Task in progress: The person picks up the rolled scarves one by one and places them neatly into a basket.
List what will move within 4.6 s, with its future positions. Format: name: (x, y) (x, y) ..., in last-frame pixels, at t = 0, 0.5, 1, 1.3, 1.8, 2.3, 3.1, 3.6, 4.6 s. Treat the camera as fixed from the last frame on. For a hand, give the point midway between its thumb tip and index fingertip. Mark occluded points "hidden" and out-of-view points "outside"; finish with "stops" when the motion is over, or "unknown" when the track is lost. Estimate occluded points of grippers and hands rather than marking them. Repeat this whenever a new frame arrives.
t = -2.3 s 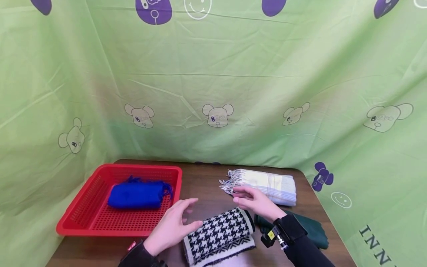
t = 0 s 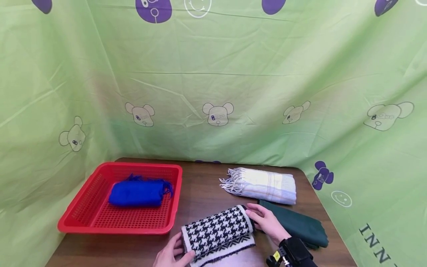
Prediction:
black and white houndstooth scarf: (218, 234) (217, 233) (217, 234) (216, 234) (215, 235) (214, 235) (217, 233) (224, 232) (223, 217)
left hand: (190, 245) (190, 244) (188, 243) (187, 241) (189, 240) (189, 243) (190, 243) (198, 241) (194, 225)
right hand: (251, 210) (251, 215) (250, 217) (250, 218) (247, 220) (246, 220) (251, 221) (260, 219) (262, 207)

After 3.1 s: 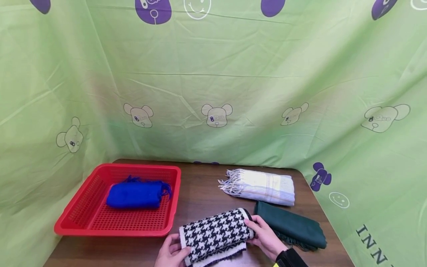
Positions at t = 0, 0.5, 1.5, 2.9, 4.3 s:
black and white houndstooth scarf: (216, 235) (223, 233) (222, 218) (207, 208) (183, 200)
left hand: (188, 245) (197, 243) (193, 226) (178, 209) (152, 201)
right hand: (250, 222) (258, 221) (261, 209) (248, 202) (225, 194)

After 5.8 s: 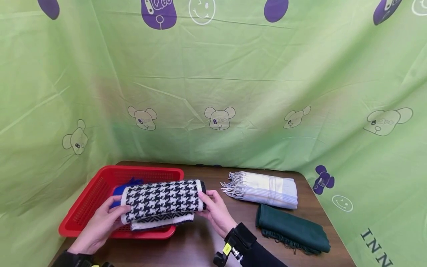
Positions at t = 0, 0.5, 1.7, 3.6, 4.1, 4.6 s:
black and white houndstooth scarf: (163, 202) (156, 202) (142, 204) (125, 212) stops
left hand: (132, 204) (127, 203) (113, 205) unknown
right hand: (205, 195) (198, 196) (183, 199) (164, 210) (161, 210) (160, 214)

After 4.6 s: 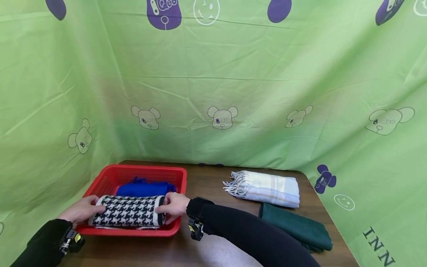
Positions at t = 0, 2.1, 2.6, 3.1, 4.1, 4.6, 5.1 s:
black and white houndstooth scarf: (127, 212) (131, 209) (137, 210) stops
right hand: (164, 211) (167, 203) (170, 195) (180, 188) (201, 176) (210, 174) (221, 173)

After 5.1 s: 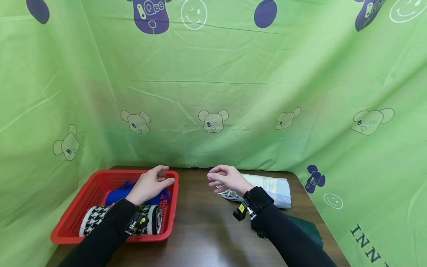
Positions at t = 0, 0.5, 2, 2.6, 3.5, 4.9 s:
left hand: (174, 175) (185, 173) (216, 174) (229, 177) (235, 179) (238, 183)
right hand: (213, 176) (225, 176) (260, 175) (269, 173) (280, 174) (291, 178)

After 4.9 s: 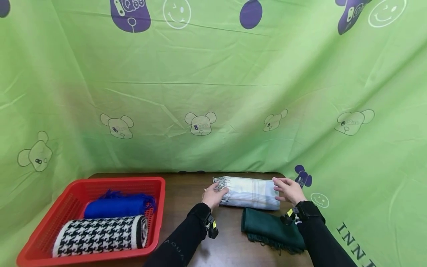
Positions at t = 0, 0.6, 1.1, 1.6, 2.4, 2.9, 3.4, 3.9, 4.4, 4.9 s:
right hand: (280, 180) (284, 184) (283, 186) (283, 190) (278, 193) (277, 193) (276, 192) (273, 192) (274, 191) (273, 188)

